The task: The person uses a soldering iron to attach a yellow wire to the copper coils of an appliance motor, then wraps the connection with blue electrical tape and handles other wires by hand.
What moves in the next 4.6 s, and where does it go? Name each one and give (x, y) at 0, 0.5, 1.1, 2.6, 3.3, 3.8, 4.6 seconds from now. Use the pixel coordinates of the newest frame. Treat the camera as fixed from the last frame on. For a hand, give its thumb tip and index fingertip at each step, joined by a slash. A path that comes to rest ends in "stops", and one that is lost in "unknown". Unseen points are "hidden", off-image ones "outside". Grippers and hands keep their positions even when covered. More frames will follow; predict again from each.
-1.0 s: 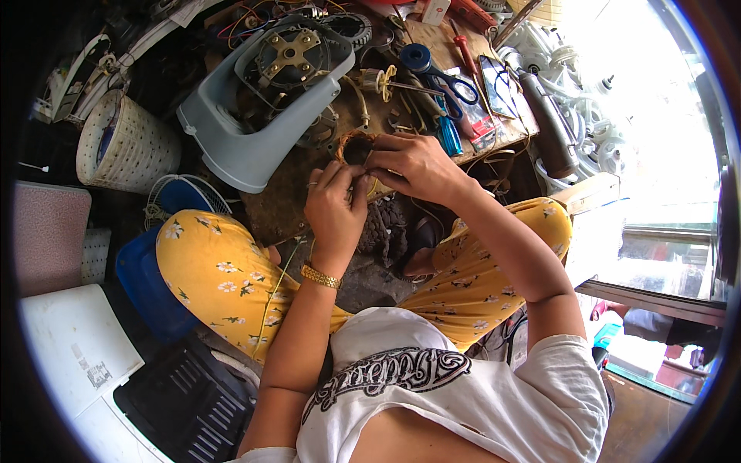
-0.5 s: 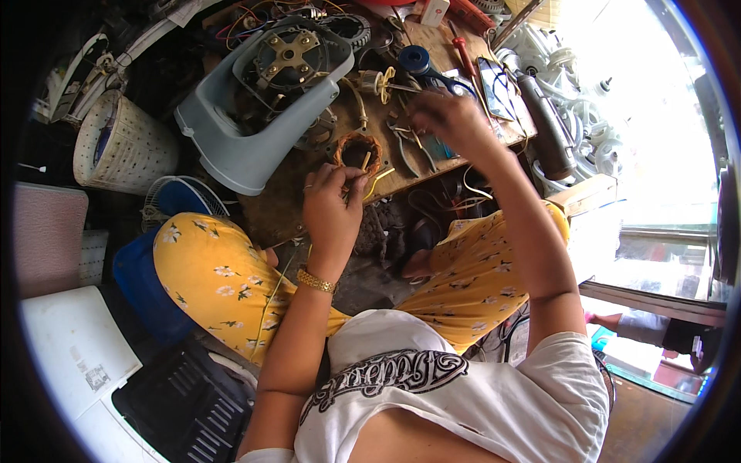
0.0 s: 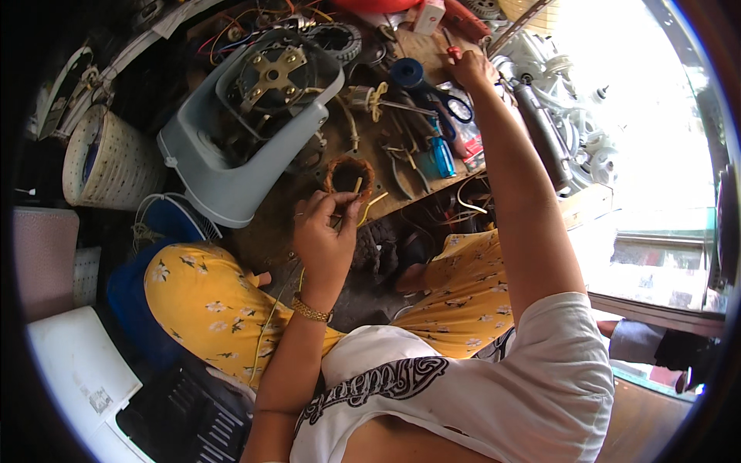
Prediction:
red-handled soldering iron: (455, 54) (467, 127) (421, 226) (419, 224) (448, 191) (455, 49) (452, 57)
right hand: (438, 57)/(461, 59) (474, 142)/(474, 138) (437, 236)/(436, 225) (433, 236)/(433, 223) (467, 194)/(463, 188) (449, 51)/(466, 56) (461, 41)/(468, 37)

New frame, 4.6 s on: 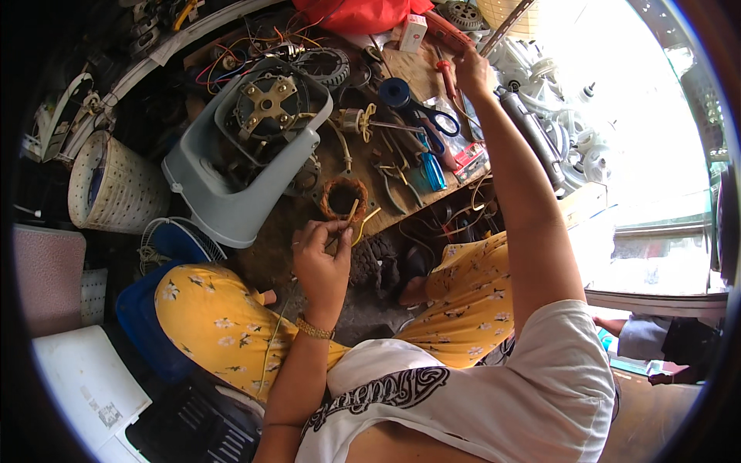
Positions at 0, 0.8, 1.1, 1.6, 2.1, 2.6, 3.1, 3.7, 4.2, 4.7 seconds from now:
right hand: (454, 57)/(460, 52) (385, 208)/(389, 196) (383, 207)/(385, 197) (382, 209)/(383, 202) (381, 216)/(384, 207) (380, 218)/(379, 213) (380, 216)/(380, 209) (379, 218)/(379, 212) (382, 215)/(380, 209) (375, 221)/(372, 214)

